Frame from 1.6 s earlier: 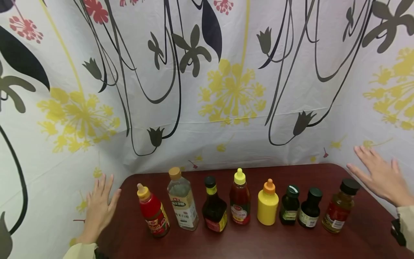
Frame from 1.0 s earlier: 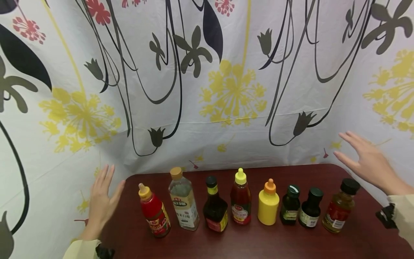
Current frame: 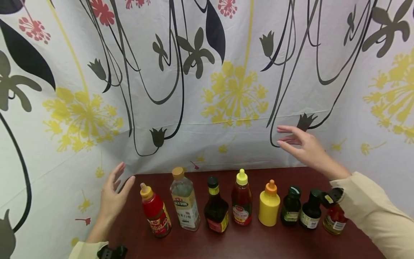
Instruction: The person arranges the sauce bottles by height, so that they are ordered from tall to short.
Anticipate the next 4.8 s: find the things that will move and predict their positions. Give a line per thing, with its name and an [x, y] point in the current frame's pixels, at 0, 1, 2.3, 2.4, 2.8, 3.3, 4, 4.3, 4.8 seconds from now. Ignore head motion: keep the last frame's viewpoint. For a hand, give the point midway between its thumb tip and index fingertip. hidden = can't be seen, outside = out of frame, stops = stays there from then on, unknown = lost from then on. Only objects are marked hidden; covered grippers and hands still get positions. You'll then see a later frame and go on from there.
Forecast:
left hand: [132, 169] [143, 175] [153, 183] [154, 184] stops
right hand: [282, 135] [219, 145] [176, 169] [176, 172] [176, 176] stops

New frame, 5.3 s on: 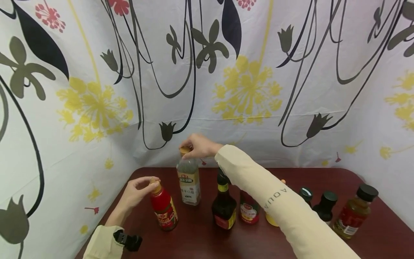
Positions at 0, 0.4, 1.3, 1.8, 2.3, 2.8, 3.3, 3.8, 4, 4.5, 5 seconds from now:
right hand: [184, 154] [184, 147] [180, 151] [180, 150] [180, 145] [185, 130] [195, 129] [224, 147] [235, 153] [249, 170] [252, 176]

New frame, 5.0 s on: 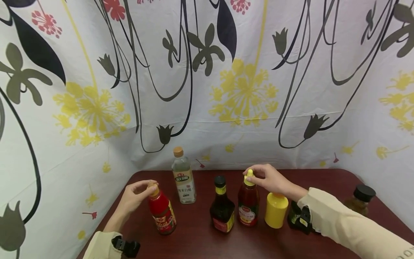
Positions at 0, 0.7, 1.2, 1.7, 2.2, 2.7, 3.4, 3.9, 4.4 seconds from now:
bright red ketchup bottle with orange nozzle: [161, 210] [161, 211] [164, 210] [170, 206] [181, 199] [191, 193] [202, 184] [205, 180] [208, 180]
left hand: [160, 184] [161, 185] [165, 186] [171, 180] [182, 175] [193, 168] [206, 159] [210, 154] [213, 157]

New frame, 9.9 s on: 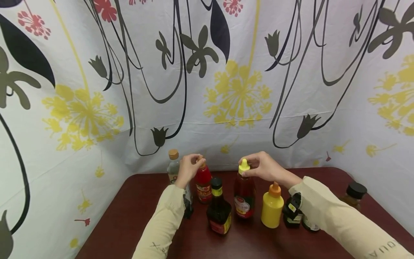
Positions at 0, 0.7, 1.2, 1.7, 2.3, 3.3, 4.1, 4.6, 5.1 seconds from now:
dark red chili sauce bottle with yellow nozzle: [244, 192] [232, 176] [229, 177] stops
right hand: [244, 170] [231, 154] [227, 155] [223, 158] [221, 161] [221, 161] [234, 154] [254, 155] [281, 157]

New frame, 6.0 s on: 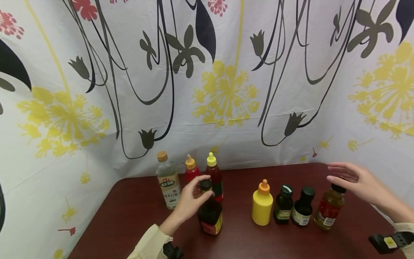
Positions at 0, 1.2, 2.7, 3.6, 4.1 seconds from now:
dark soy sauce bottle with yellow neck band: [210, 212] [210, 211] [229, 195] [236, 184] [235, 183]
left hand: [215, 185] [215, 185] [239, 169] [244, 160] [242, 158]
right hand: [333, 170] [337, 181] stops

